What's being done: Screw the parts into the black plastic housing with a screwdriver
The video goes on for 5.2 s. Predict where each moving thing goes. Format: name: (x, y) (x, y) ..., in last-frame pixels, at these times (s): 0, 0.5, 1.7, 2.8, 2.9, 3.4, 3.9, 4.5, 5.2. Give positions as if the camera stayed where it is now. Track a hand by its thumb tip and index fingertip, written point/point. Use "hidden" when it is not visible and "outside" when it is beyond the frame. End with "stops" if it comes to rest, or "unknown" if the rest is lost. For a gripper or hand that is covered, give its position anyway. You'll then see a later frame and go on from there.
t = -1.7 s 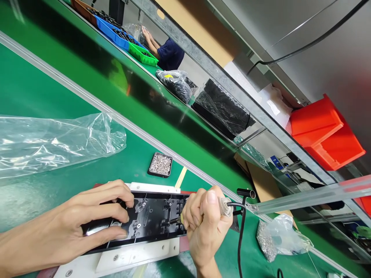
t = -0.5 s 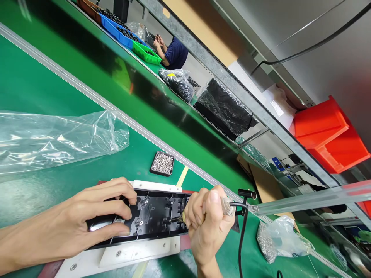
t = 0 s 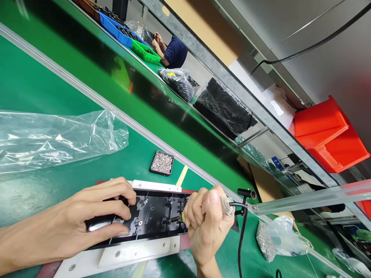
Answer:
right hand: (210, 183)/(207, 215) (206, 183)/(208, 213) (202, 184)/(207, 214) (204, 185)/(207, 215) (202, 186)/(207, 216) (201, 185)/(207, 215) (201, 186)/(207, 213) (202, 185)/(206, 214) (204, 183)/(207, 214)

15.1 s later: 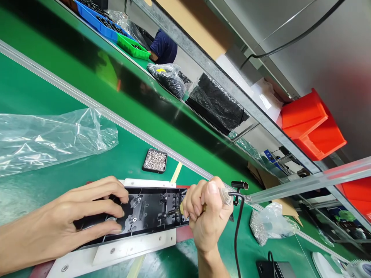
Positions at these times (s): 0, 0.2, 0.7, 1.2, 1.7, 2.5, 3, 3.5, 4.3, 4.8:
corded screwdriver-like tool with yellowish handle: (202, 203) (205, 205) (241, 234) (185, 200) (160, 187) (155, 185) (153, 181) (157, 180) (156, 180) (164, 178)
right hand: (205, 174)/(206, 208) (211, 176)/(212, 211) (278, 206)/(255, 251) (200, 161)/(197, 205) (167, 152)/(167, 191) (163, 151)/(162, 188) (156, 144)/(163, 181) (163, 145)/(164, 182) (162, 144)/(165, 180) (166, 150)/(161, 178)

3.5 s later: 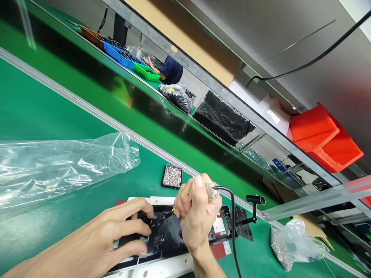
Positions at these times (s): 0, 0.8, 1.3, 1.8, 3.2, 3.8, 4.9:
right hand: (198, 169)/(196, 202) (196, 168)/(197, 201) (197, 172)/(188, 197) (192, 175)/(189, 200) (191, 169)/(196, 203) stops

